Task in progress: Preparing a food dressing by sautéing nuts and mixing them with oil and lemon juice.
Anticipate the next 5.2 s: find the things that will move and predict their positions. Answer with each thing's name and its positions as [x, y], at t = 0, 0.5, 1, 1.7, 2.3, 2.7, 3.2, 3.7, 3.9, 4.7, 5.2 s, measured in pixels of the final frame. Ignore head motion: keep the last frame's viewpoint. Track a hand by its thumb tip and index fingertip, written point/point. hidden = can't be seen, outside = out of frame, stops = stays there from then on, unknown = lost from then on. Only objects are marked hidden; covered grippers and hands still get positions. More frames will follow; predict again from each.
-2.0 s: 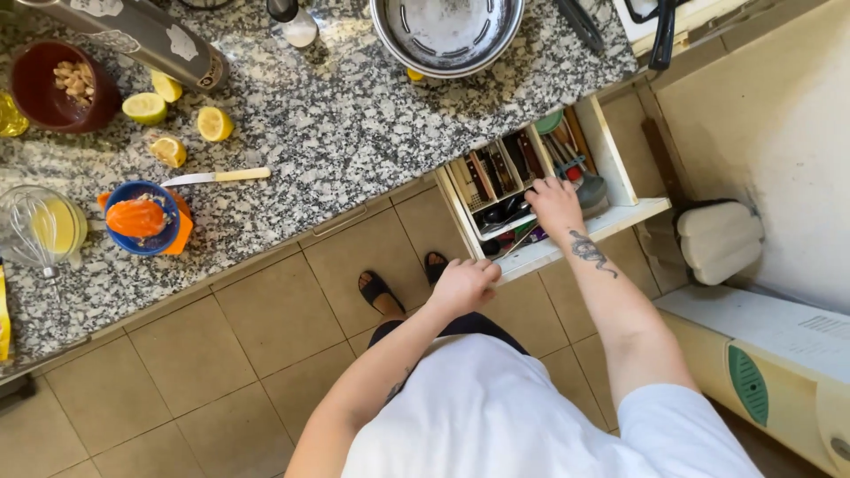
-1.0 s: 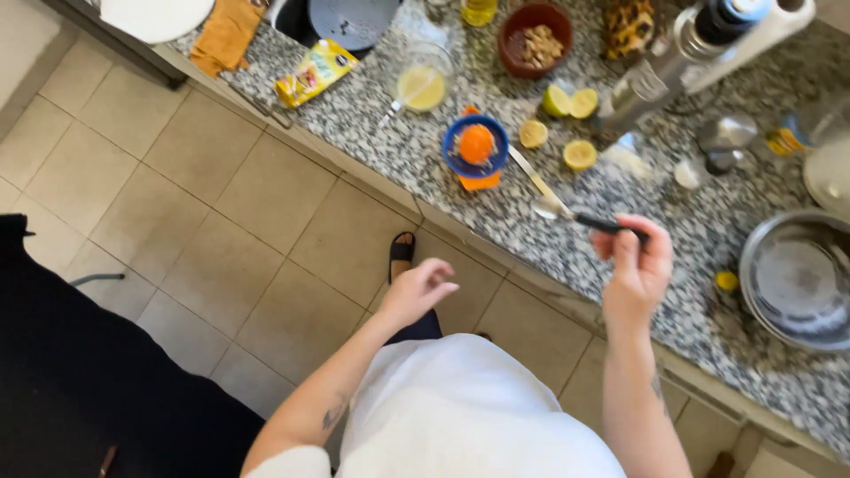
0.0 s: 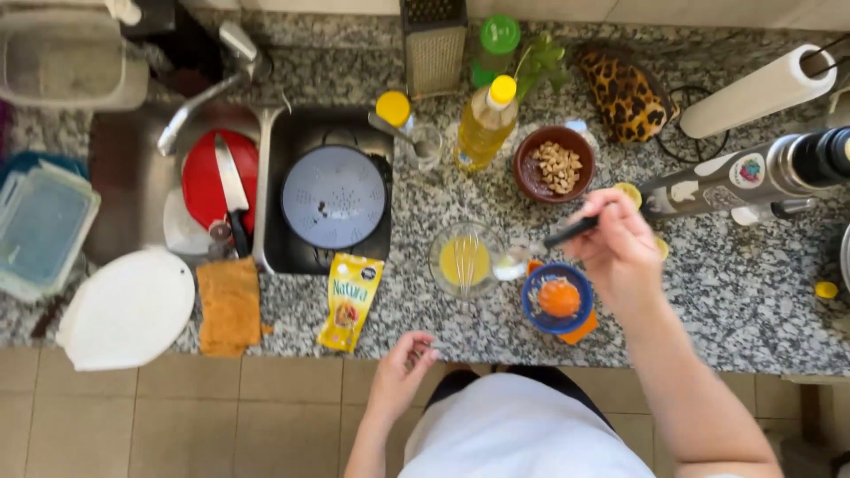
black-handled spoon: [547, 243] [759, 378] [633, 263] [723, 286] stops
salt shaker with black spout: [768, 211] [768, 211] [768, 211] [768, 211] [764, 269] [682, 284] [648, 264] [490, 252] [495, 247] [501, 247] [514, 292]
small wire whisk: [465, 266] [465, 266] [465, 266] [465, 266] [465, 266] [451, 289] [439, 293] [431, 302] stops
left hand: [435, 352]/[434, 343] [437, 328]/[437, 318] [440, 334]/[443, 327] [507, 347]/[505, 336] [489, 341]/[458, 337] [444, 335]/[439, 333] [417, 344]/[412, 338] [409, 349]/[402, 344] [404, 353]/[397, 347] [408, 356]/[400, 352] [406, 359]/[399, 356]
right hand: [599, 214]/[588, 220] [810, 314]/[730, 359] [653, 278]/[654, 263] [758, 266]/[794, 263] [746, 284]/[779, 261] [684, 316]/[687, 264] [634, 290]/[668, 237] [468, 266]/[497, 226] [477, 254]/[510, 220] [470, 261]/[517, 231] [479, 292]/[531, 264]

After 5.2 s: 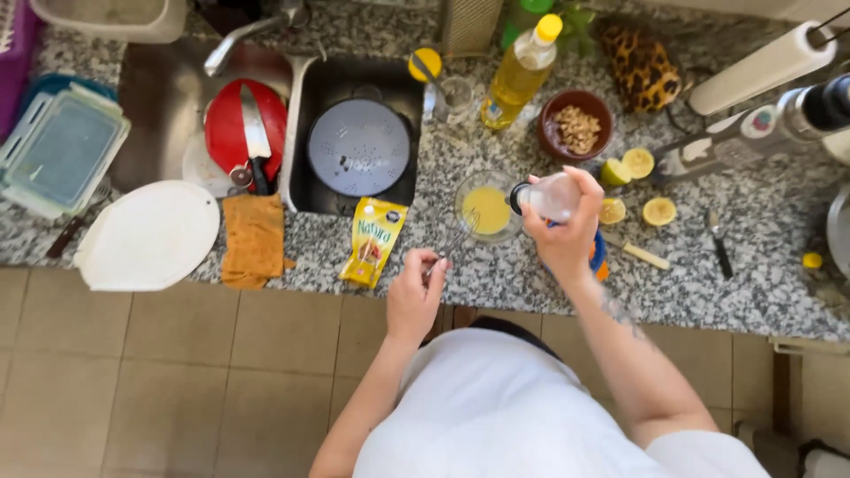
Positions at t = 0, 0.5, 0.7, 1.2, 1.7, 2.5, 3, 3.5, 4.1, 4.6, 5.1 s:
salt shaker with black spout: [547, 198] [535, 184] [533, 176] [539, 190] [548, 187] [535, 186] [557, 182] [548, 198] [546, 182] [538, 190] [544, 182]
right hand: [515, 197]/[567, 165] [512, 182]/[556, 154] [509, 186]/[549, 157] [511, 199]/[557, 168] [519, 185]/[567, 157] [515, 189]/[561, 161] [530, 178]/[580, 152] [524, 193]/[572, 162] [524, 180]/[575, 153] [511, 187]/[557, 157] [517, 185]/[562, 158]

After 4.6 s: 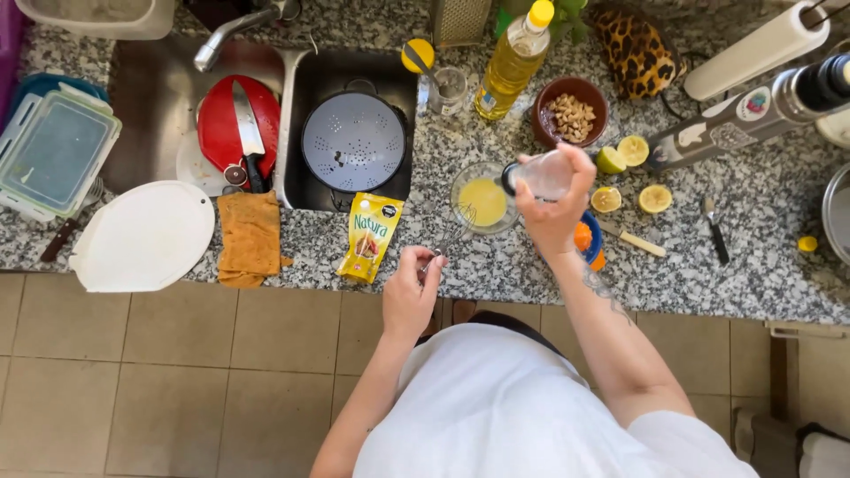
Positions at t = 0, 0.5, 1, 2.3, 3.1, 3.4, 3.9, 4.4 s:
salt shaker with black spout: [541, 177] [546, 169] [530, 162] [559, 176] [564, 157] [649, 95] [632, 105] [632, 105]
small wire whisk: [453, 234] [459, 229] [461, 229] [460, 234] [484, 223] [488, 215] [484, 210] [511, 201]
left hand: [441, 258]/[432, 255] [443, 258]/[434, 257] [446, 258]/[437, 257] [444, 256]/[436, 254] [468, 248]/[460, 247] [473, 242]/[464, 242] [489, 237]/[477, 235] [469, 258]/[455, 229]
right hand: [514, 174]/[559, 142] [519, 171]/[565, 144] [501, 167]/[545, 136] [532, 170]/[583, 141] [589, 136]/[564, 156] [650, 112]/[669, 92] [584, 145]/[577, 127] [519, 219]/[523, 208]

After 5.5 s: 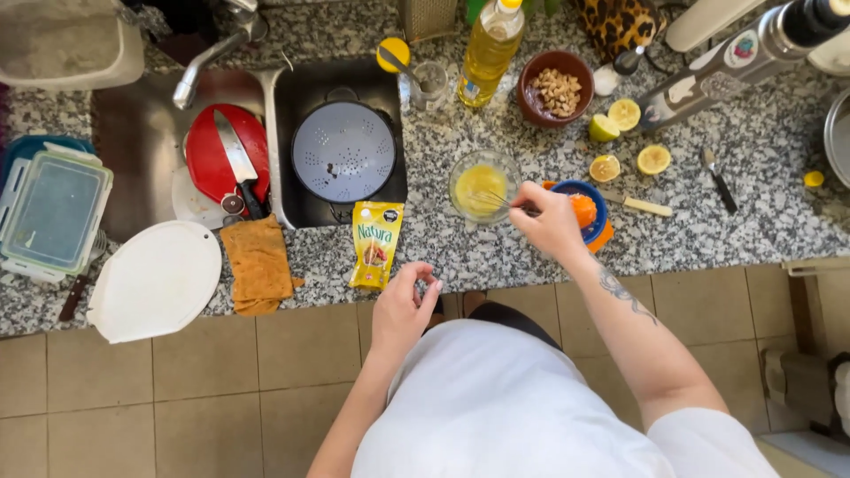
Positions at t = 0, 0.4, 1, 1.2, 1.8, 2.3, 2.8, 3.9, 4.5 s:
black-handled spoon: [719, 181] [719, 181] [719, 181] [719, 181] [719, 181] [719, 181] [719, 181] [740, 178] [517, 185]
small wire whisk: [498, 203] [499, 201] [507, 197] [507, 199] [503, 198] [503, 198] [517, 216] [460, 205] [447, 211]
left hand: [439, 283]/[430, 271] [445, 281]/[436, 269] [443, 280]/[437, 269] [443, 281]/[437, 270] [443, 285]/[436, 274] [445, 285]/[438, 275] [466, 276]/[466, 271] [474, 219]/[470, 226] [457, 237]/[454, 239]
right hand: [514, 211]/[515, 204] [513, 215]/[516, 207] [521, 206]/[528, 199] [524, 205]/[530, 200] [520, 207]/[523, 199] [518, 203]/[521, 199] [538, 228]/[543, 230] [741, 182]/[757, 184] [536, 170]/[534, 174]

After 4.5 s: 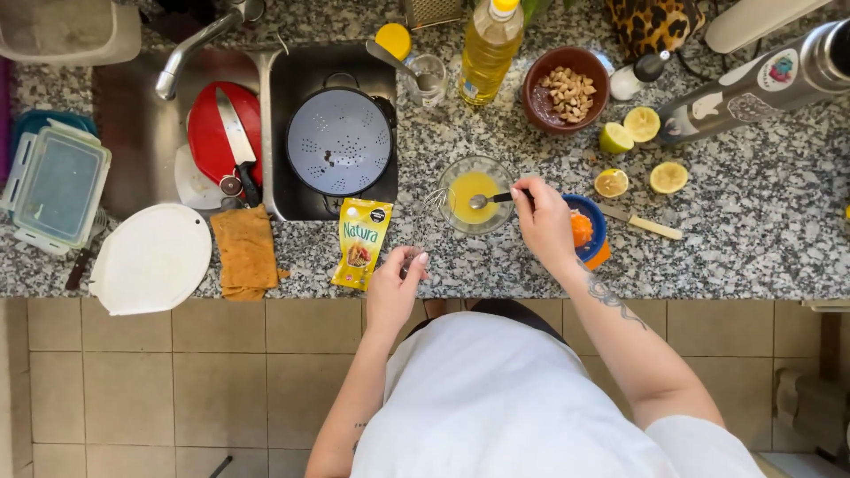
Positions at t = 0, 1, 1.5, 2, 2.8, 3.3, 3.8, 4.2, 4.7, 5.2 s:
black-handled spoon: [501, 198] [486, 192] [479, 189] [557, 177] [527, 188] [527, 188] [527, 188] [527, 188] hidden hidden
small wire whisk: [425, 219] [439, 211] [434, 207] [416, 215] [439, 196] [439, 196] [439, 196] hidden hidden hidden
left hand: [422, 256]/[422, 256] [431, 231]/[432, 233] [411, 236]/[410, 213] [394, 249]/[393, 225] [428, 261]/[418, 226] [652, 355]/[655, 347] outside outside outside outside
right hand: [516, 188]/[515, 190] [767, 175]/[772, 218] [513, 198]/[508, 188] [540, 177]/[542, 169] [531, 232]/[523, 219] [639, 334]/[641, 332] outside outside outside outside

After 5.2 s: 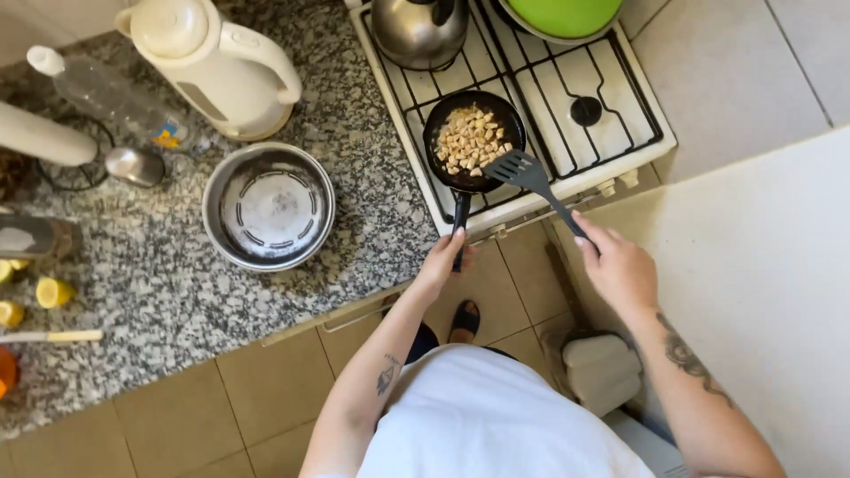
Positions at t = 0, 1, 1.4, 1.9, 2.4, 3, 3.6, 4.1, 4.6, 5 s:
dark slotted spatula: [545, 193] [517, 161] [536, 182] [507, 139] [523, 151] [537, 136] [551, 113] [573, 126] [548, 115] [539, 120]
small black frying pan: [474, 141] [469, 161] [470, 173] [476, 148] stops
left hand: [464, 234]/[467, 240] [447, 250]/[454, 263] [449, 254]/[446, 260] [459, 234]/[466, 248] [456, 234]/[464, 246] [454, 238]/[457, 255] [451, 236]/[457, 250] [481, 239]/[489, 249] [489, 239]/[498, 248] [487, 239]/[498, 248]
right hand: [575, 243]/[569, 218] [549, 199]/[538, 184] [572, 221]/[565, 195] [529, 176]/[523, 158] [545, 182]/[539, 164] [578, 156]/[560, 142] [607, 112]/[568, 97] [615, 125]/[596, 119] [599, 113]/[574, 112] [591, 118]/[561, 116]

